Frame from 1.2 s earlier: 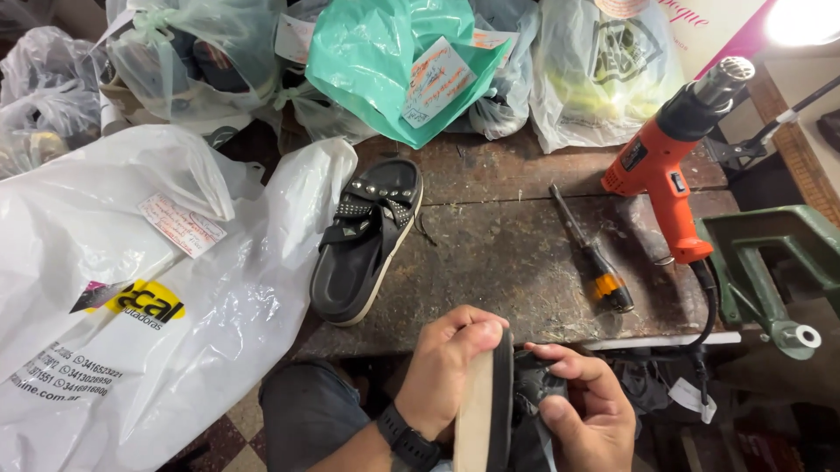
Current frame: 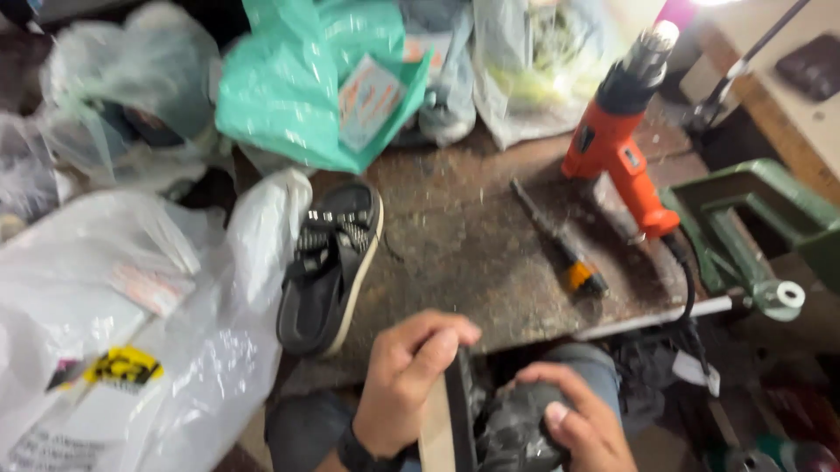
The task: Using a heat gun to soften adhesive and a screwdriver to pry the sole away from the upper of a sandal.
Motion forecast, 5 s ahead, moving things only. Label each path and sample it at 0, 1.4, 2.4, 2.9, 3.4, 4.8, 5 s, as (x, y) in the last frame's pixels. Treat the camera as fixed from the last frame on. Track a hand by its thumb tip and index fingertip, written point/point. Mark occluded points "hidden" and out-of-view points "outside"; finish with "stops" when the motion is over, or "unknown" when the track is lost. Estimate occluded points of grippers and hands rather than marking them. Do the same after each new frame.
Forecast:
black sandal with beige platform sole: (479, 422) (503, 418) (504, 440) (528, 381) (483, 336) (456, 324) (461, 325)
left hand: (456, 330)/(476, 337) (501, 380)/(505, 342) (466, 353)/(494, 371) (512, 345)/(537, 338) (495, 419)/(461, 320) (447, 376)/(437, 341) (456, 382)/(450, 345)
right hand: (551, 413)/(518, 377) (523, 443)/(523, 368) (530, 460)/(541, 403) (525, 419)/(541, 289) (500, 415)/(521, 368) (469, 330)/(466, 358) (471, 321)/(461, 351)

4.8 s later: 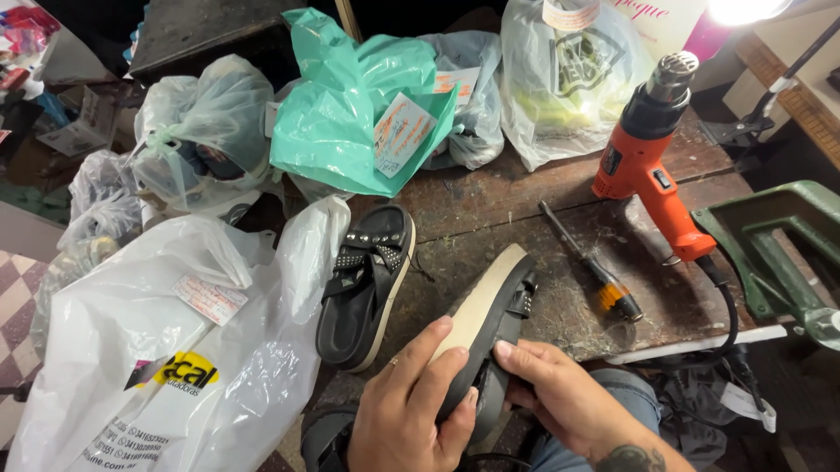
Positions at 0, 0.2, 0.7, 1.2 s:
black sandal with beige platform sole: (483, 341) (487, 342) (474, 321) (458, 298)
left hand: (471, 390)/(462, 355) (481, 396)/(474, 361) (459, 342)/(452, 298) (452, 292)/(457, 267)
right hand: (497, 348)/(495, 375) (499, 339)/(490, 369) (488, 322)/(495, 371) (485, 308)/(482, 354)

